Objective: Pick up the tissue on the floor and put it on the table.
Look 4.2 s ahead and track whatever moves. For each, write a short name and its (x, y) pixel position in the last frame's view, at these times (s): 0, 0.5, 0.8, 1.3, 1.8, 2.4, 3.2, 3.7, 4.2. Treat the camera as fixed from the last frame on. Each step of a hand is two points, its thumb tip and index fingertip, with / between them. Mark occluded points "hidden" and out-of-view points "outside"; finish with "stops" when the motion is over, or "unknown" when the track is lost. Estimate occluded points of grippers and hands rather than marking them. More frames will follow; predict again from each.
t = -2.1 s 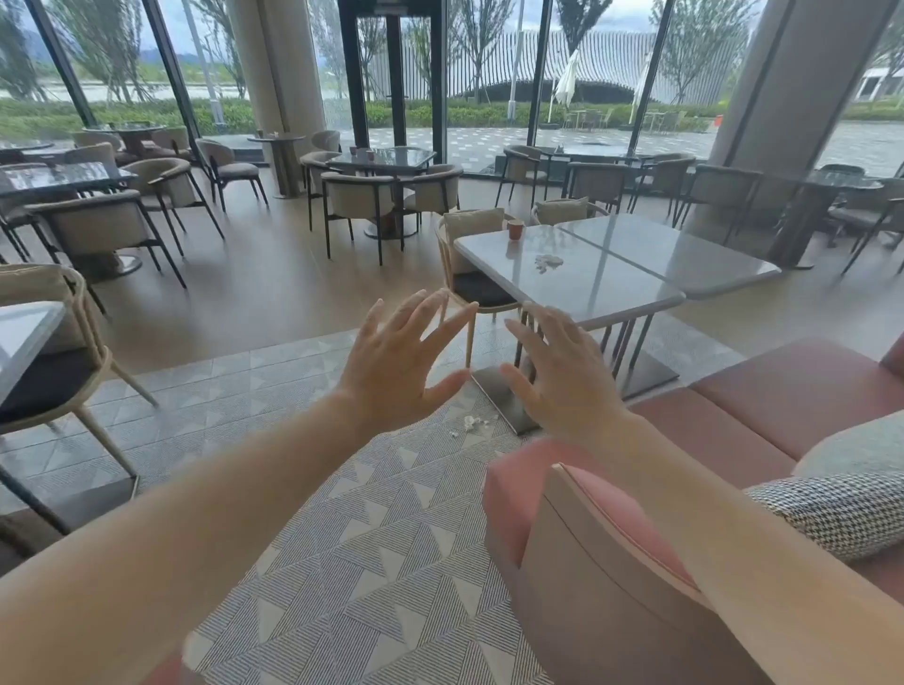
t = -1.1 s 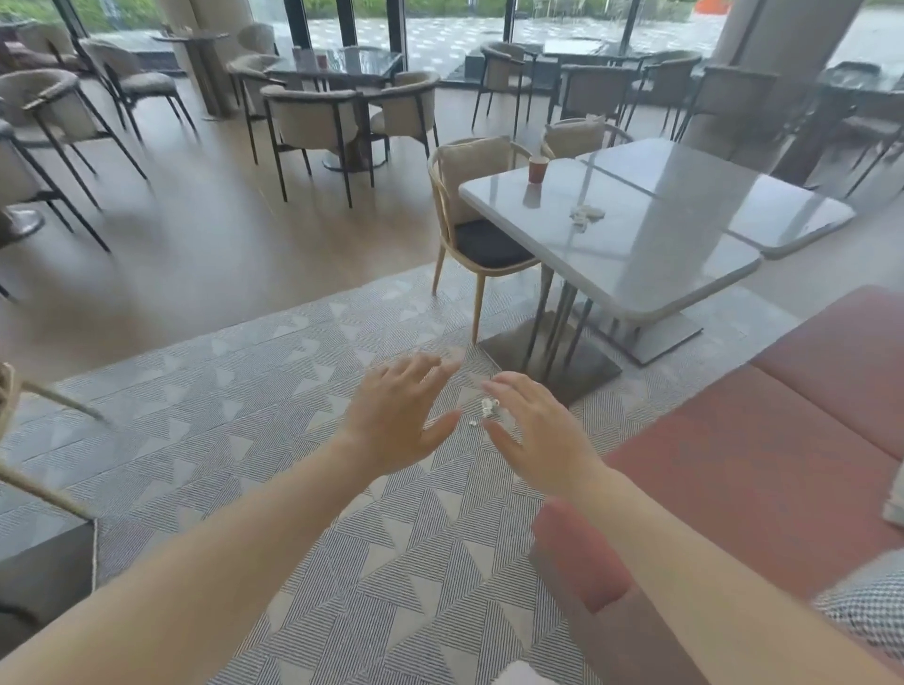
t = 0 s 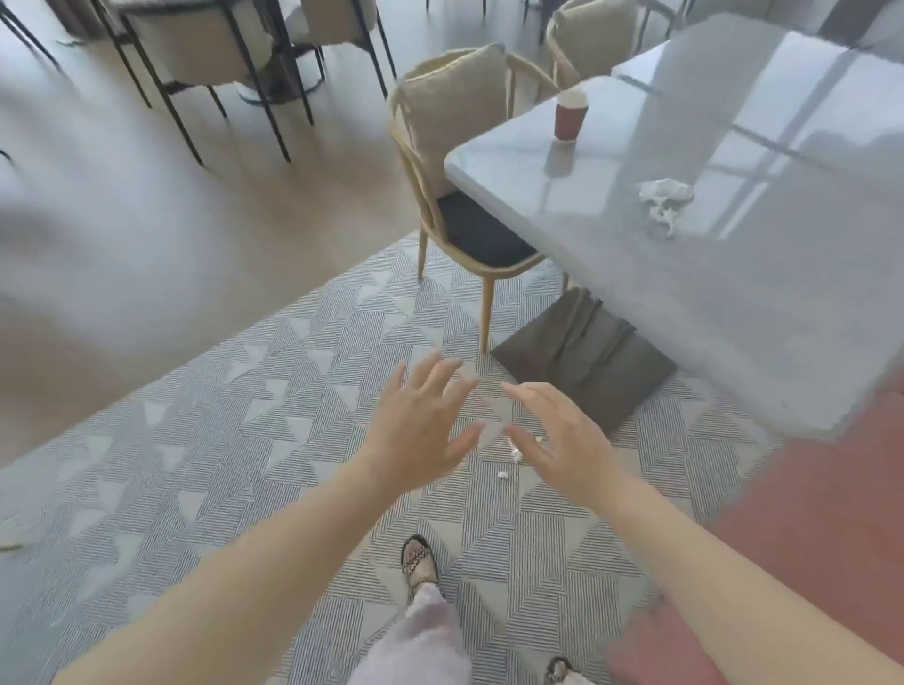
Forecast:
crumpled white tissue: (516, 451) (516, 451) (516, 451) (516, 451) (516, 451) (522, 445) (519, 446) (518, 435) (517, 432)
left hand: (484, 421)/(471, 379) (479, 353)/(475, 330) (504, 386)/(504, 370) (517, 423)/(518, 415) (516, 448)/(522, 433) (508, 442)/(519, 438) (505, 444)/(518, 438) (506, 438)/(510, 424) (501, 444)/(510, 435)
right hand: (505, 422)/(503, 385) (509, 362)/(512, 344) (524, 387)/(521, 382) (539, 427)/(537, 424) (531, 456)/(531, 443) (534, 446)/(533, 446) (531, 444)/(531, 444) (545, 432)/(542, 428) (544, 440)/(536, 430)

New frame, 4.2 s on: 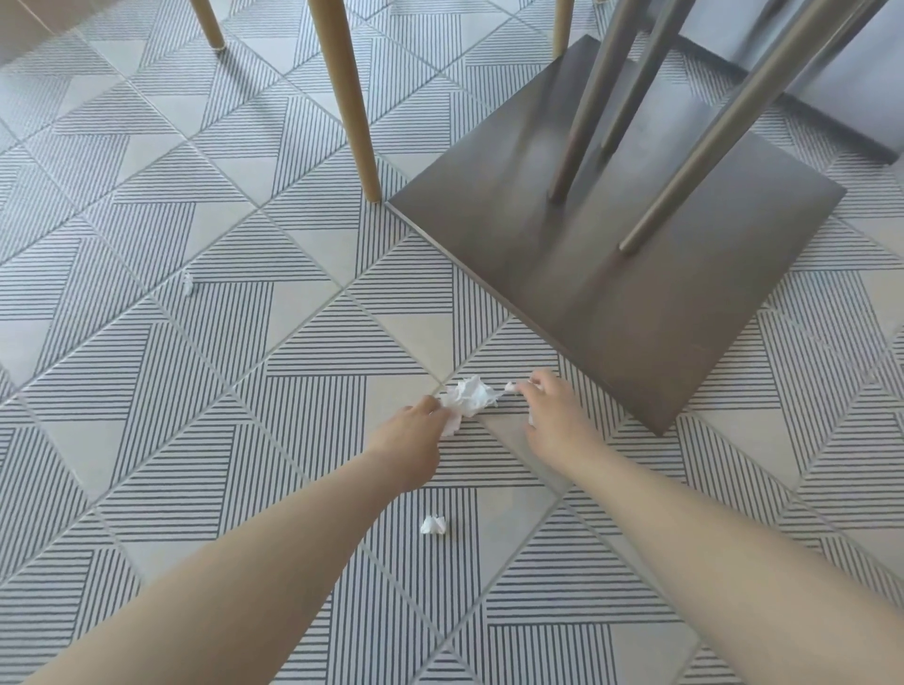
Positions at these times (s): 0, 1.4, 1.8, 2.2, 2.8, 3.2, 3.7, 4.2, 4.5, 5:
crumpled white tissue: (466, 400) (351, 450) (346, 427) (360, 261) (149, 222) (131, 215) (223, 273) (221, 267) (238, 269) (243, 289)
small white tissue ball: (434, 525) (428, 521) (440, 429) (430, 299) hidden hidden hidden hidden hidden hidden
left hand: (425, 440)/(449, 408) (358, 438)/(363, 435) (362, 420)/(361, 419) (373, 276)/(379, 267) (131, 253)/(151, 231) (121, 233)/(147, 215) (181, 292)/(195, 261) (209, 265)/(223, 253) (248, 284)/(252, 284) (242, 289)/(243, 277)
right hand: (540, 413)/(516, 385) (439, 514)/(422, 508) (442, 422)/(425, 423) (421, 308)/(397, 240) (220, 247)/(230, 235) (188, 239)/(197, 233) (253, 293)/(249, 275) (248, 308)/(255, 248) (281, 315)/(293, 260) (254, 296)/(250, 286)

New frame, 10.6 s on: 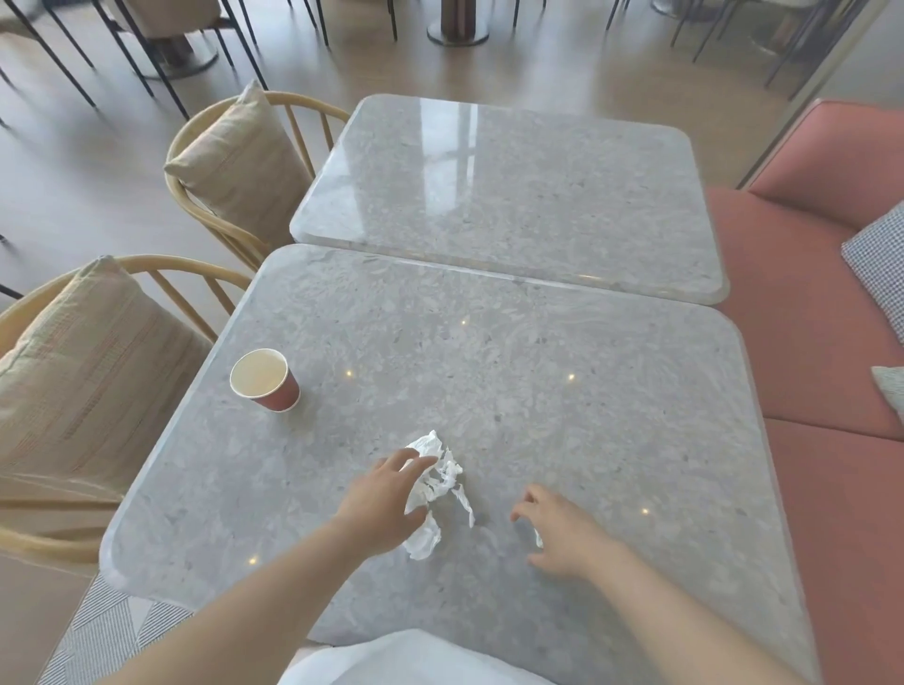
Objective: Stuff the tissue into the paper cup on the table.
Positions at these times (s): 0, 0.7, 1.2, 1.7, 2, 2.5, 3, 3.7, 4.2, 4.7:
crumpled white tissue: (422, 535) (411, 518) (387, 469) (263, 381) (243, 378) (251, 363) (256, 355) (272, 370) (377, 426) (409, 454)
red paper cup: (266, 380) (266, 380) (266, 380) (266, 380) (260, 387) (277, 383) (275, 383) (293, 379) (388, 431) (412, 457)
twisted white tissue: (436, 468) (406, 464) (383, 466) (257, 380) (236, 374) (241, 353) (250, 341) (264, 367) (371, 423) (408, 453)
left hand: (427, 500)/(436, 451) (374, 526)/(373, 469) (282, 458)/(296, 413) (229, 398)/(231, 358) (221, 389)/(233, 350) (238, 377)/(253, 367) (228, 409)/(254, 358) (274, 386)/(279, 333) (374, 447)/(381, 395) (417, 479)/(405, 420)
right hand: (526, 544)/(511, 517) (417, 536)/(385, 470) (403, 470)/(386, 467) (273, 391)/(256, 377) (255, 382)/(240, 361) (235, 372)/(235, 341) (247, 403)/(252, 354) (284, 392)/(283, 353) (426, 456)/(409, 435) (478, 515)/(467, 485)

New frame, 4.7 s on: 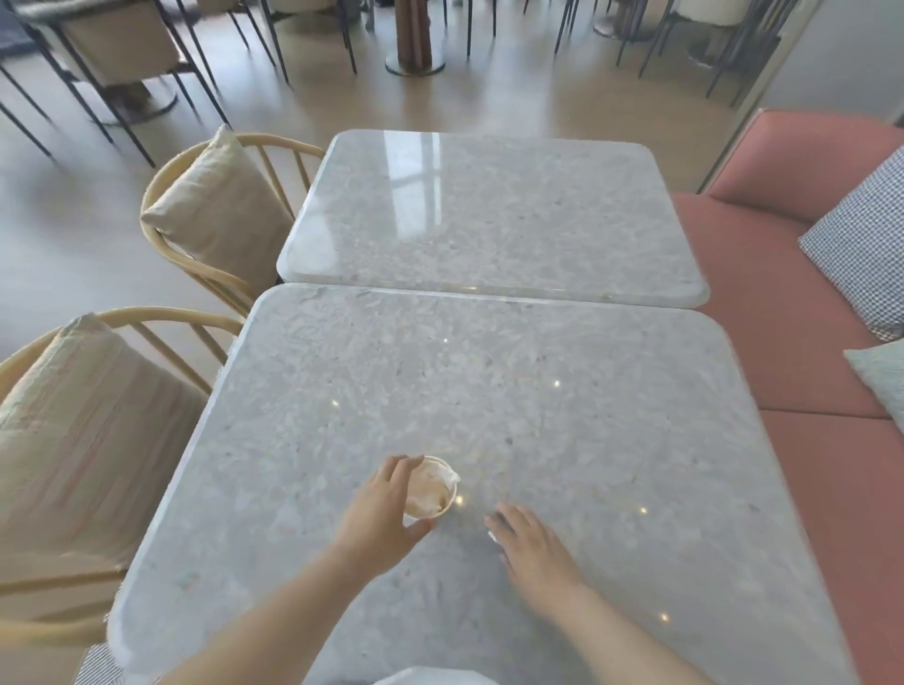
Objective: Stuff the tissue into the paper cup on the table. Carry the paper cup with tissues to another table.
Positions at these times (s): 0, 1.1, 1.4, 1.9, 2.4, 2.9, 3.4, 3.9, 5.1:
crumpled white tissue: (429, 489) (431, 495) (379, 468) (40, 564) outside hidden hidden hidden hidden
red paper cup: (429, 490) (432, 494) (383, 478) (71, 560) outside hidden hidden hidden hidden
twisted white tissue: (429, 489) (431, 495) (379, 468) (40, 564) outside hidden hidden hidden hidden
left hand: (441, 514)/(422, 455) (427, 521)/(416, 467) (370, 513)/(367, 482) (50, 609)/(47, 598) outside unknown
right hand: (503, 542)/(488, 512) (460, 510)/(442, 506) (402, 488)/(393, 485) (71, 587)/(42, 547) outside unknown

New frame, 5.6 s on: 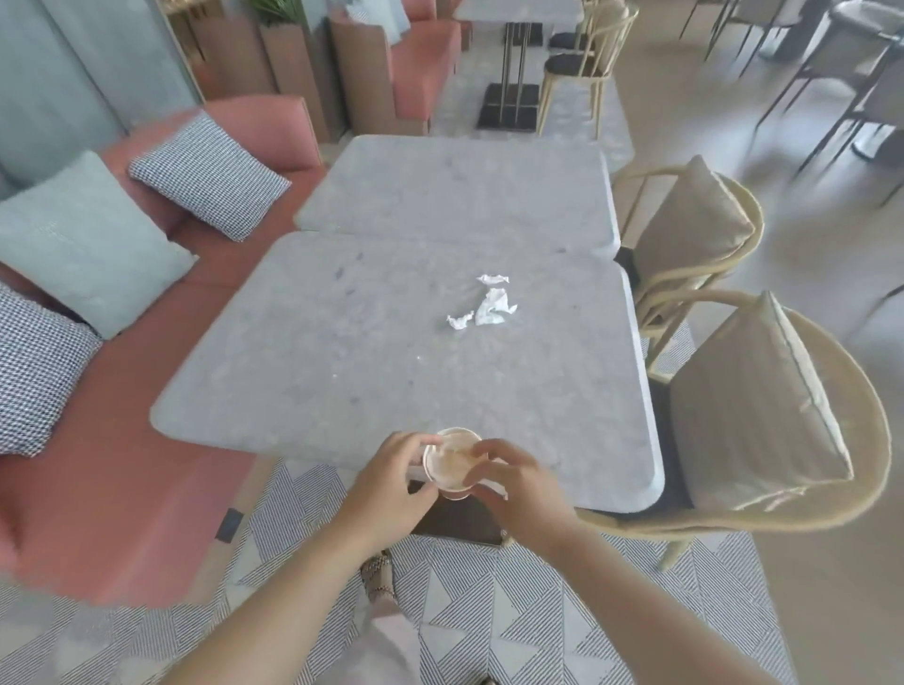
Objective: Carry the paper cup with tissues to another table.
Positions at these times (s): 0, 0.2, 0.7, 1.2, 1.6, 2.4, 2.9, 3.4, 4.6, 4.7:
crumpled white tissue: (453, 462) (447, 409) (422, 335) (437, 310) (437, 310) (437, 310) (437, 310) hidden hidden hidden
red paper cup: (453, 463) (448, 410) (422, 335) (437, 309) (437, 309) (437, 309) (437, 309) (437, 311) (443, 294) (444, 294)
twisted white tissue: (453, 462) (447, 409) (422, 335) (437, 310) (437, 310) (437, 310) (437, 310) hidden hidden hidden
small white tissue piece: (493, 280) (493, 280) (493, 280) (493, 280) (493, 280) (487, 306) (441, 287) (436, 303) (441, 293) (442, 292)
crumpled white tissue wad: (493, 306) (493, 306) (493, 306) (493, 306) (493, 306) (493, 306) (493, 306) (493, 306) (486, 320) (486, 333)
left hand: (434, 482)/(444, 442) (431, 422)/(438, 386) (402, 337)/(402, 335) (415, 319)/(414, 316) (411, 295)/(418, 290) (429, 308)/(438, 284) (435, 277)/(442, 271) (426, 302)/(438, 286) (452, 298)/(451, 266) (451, 304)/(450, 263)
right hand: (469, 488)/(468, 488) (462, 431)/(459, 431) (428, 346)/(423, 345) (465, 317)/(454, 308) (484, 297)/(476, 288) (495, 305)/(485, 301) (448, 288)/(442, 284) (455, 300)/(442, 291) (490, 312)/(483, 315) (493, 327)/(484, 331)

